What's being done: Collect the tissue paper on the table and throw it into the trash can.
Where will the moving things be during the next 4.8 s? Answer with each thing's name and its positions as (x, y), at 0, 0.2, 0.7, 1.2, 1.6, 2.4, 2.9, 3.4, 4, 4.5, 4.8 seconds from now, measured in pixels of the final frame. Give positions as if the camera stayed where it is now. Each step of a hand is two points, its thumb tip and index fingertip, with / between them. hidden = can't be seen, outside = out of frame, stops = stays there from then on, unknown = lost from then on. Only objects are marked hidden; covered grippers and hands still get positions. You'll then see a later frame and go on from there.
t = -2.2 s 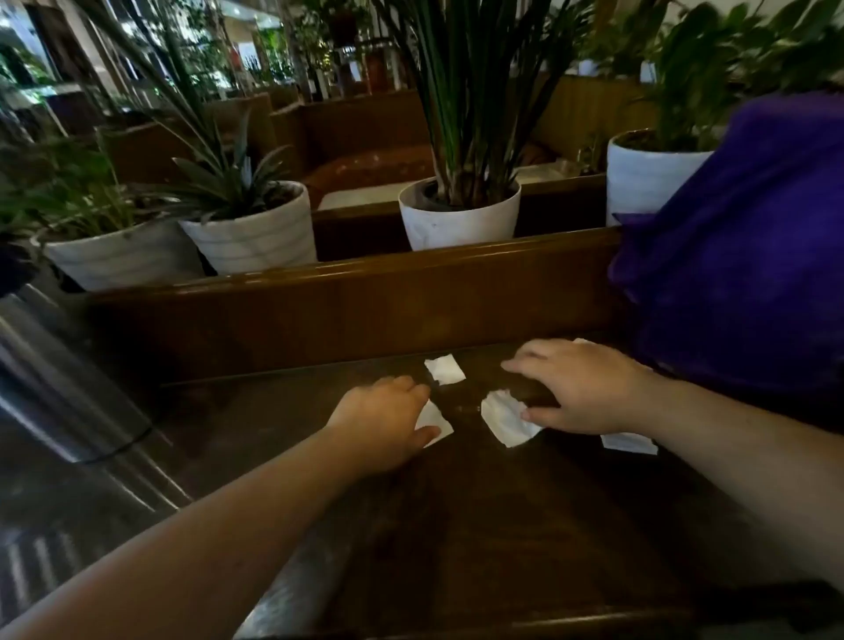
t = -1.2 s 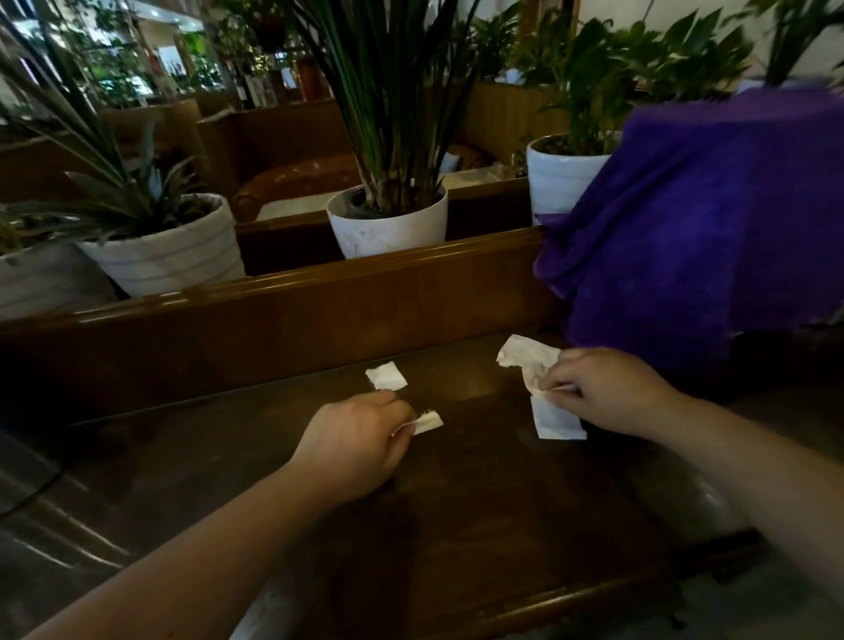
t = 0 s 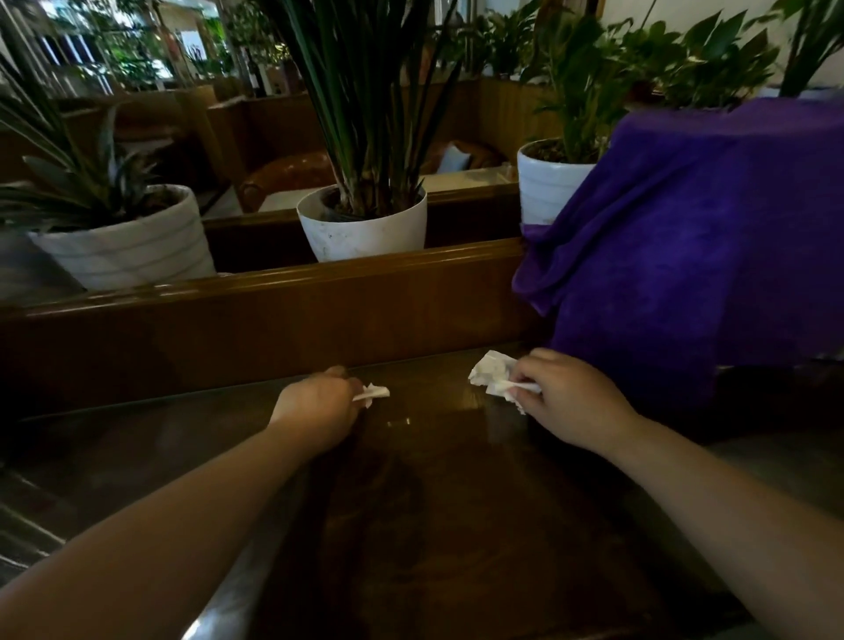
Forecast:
white tissue piece: (374, 392) (380, 398) (390, 408) (455, 506) outside outside outside outside hidden hidden hidden
small square white tissue piece: (369, 409) (373, 411) (385, 422) (443, 526) outside outside outside hidden hidden hidden hidden
crumpled white tissue piece: (508, 388) (501, 381) (497, 392) (572, 519) outside outside outside outside hidden hidden hidden
long white tissue piece: (493, 368) (490, 365) (486, 384) (540, 513) outside hidden hidden hidden hidden hidden hidden
left hand: (367, 396)/(367, 390) (369, 407)/(371, 408) (384, 412)/(386, 412) (444, 511)/(447, 503) outside outside outside outside outside outside unknown
right hand: (507, 386)/(509, 385) (502, 375)/(501, 370) (492, 389)/(490, 378) (561, 517)/(572, 506) outside outside outside outside outside outside unknown

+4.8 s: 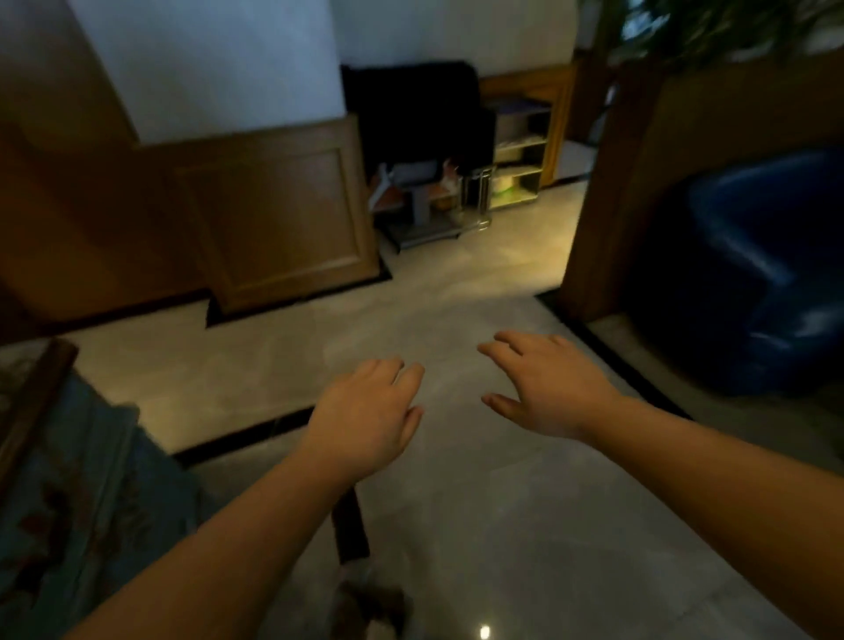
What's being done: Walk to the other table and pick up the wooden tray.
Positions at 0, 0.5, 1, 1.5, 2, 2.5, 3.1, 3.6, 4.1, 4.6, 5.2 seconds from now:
left hand: (419, 414)/(414, 375) outside outside outside outside outside outside outside outside outside outside
right hand: (480, 394)/(478, 340) outside outside outside outside outside outside outside outside outside outside

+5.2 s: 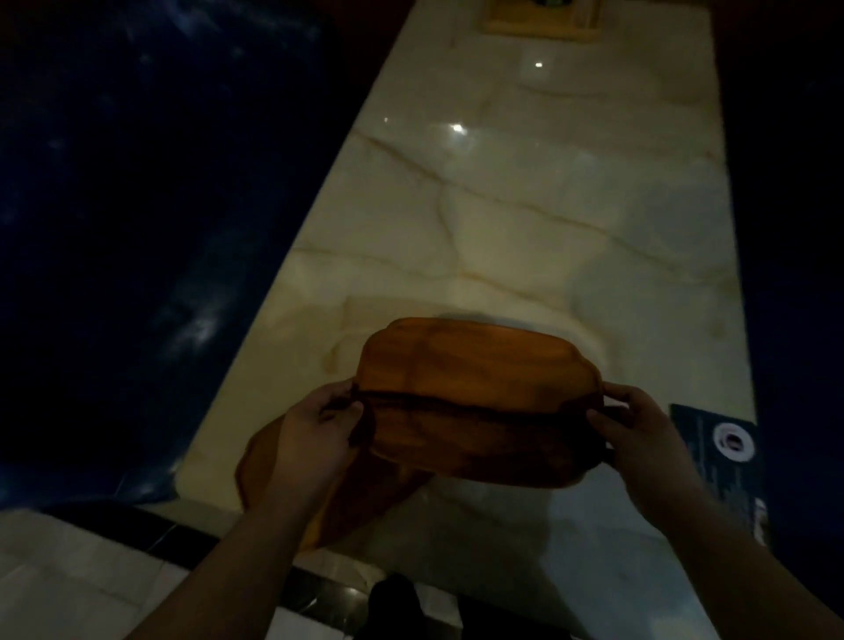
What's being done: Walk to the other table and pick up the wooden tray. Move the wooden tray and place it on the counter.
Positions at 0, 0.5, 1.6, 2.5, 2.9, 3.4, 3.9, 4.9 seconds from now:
wooden tray with dark stripe: (477, 402) (365, 450) (353, 455) (406, 437) (602, 565) hidden hidden hidden
left hand: (357, 398)/(360, 380) (254, 504)/(250, 491) (259, 503)/(246, 514) (277, 384)/(280, 379) (472, 443)/(501, 436) unknown
right hand: (592, 409)/(592, 383) (451, 419)/(452, 392) (420, 423)/(434, 385) (506, 432)/(504, 441) outside unknown

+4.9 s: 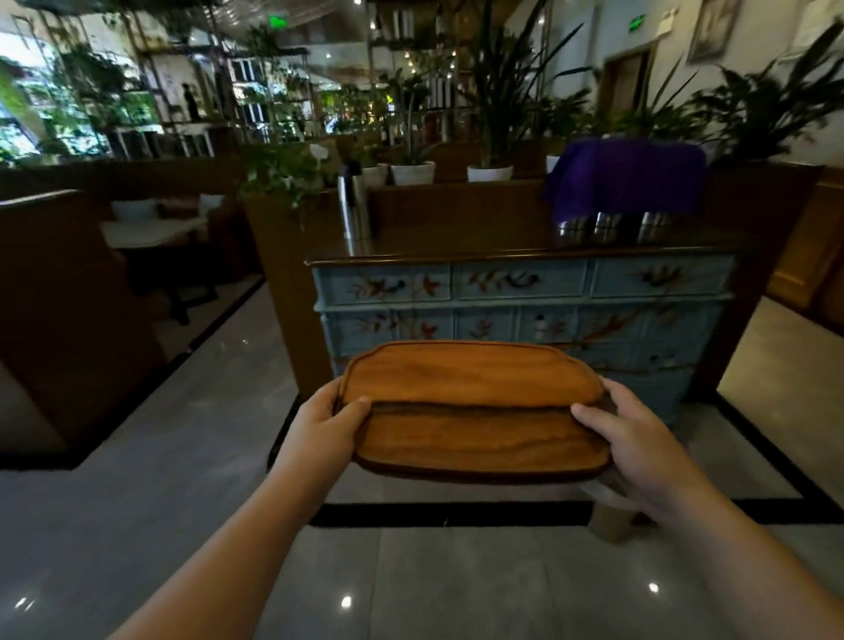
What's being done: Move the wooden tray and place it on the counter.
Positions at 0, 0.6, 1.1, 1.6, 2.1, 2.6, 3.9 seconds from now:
wooden tray with dark stripe: (475, 409) (495, 265) (485, 225) (487, 221) (479, 226) stops
plain wooden tray: (475, 478) (494, 296) (482, 246) (488, 237) (480, 240) stops
left hand: (366, 388)/(369, 373) (439, 254)/(437, 252) (446, 215)/(445, 214) (457, 214)/(451, 214) (452, 222)/(444, 223) (455, 227)/(445, 227) (458, 229)/(444, 227)
right hand: (569, 392)/(571, 371) (545, 257)/(547, 250) (522, 222)/(523, 218) (515, 216)/(517, 217) (502, 220)/(504, 220) stops

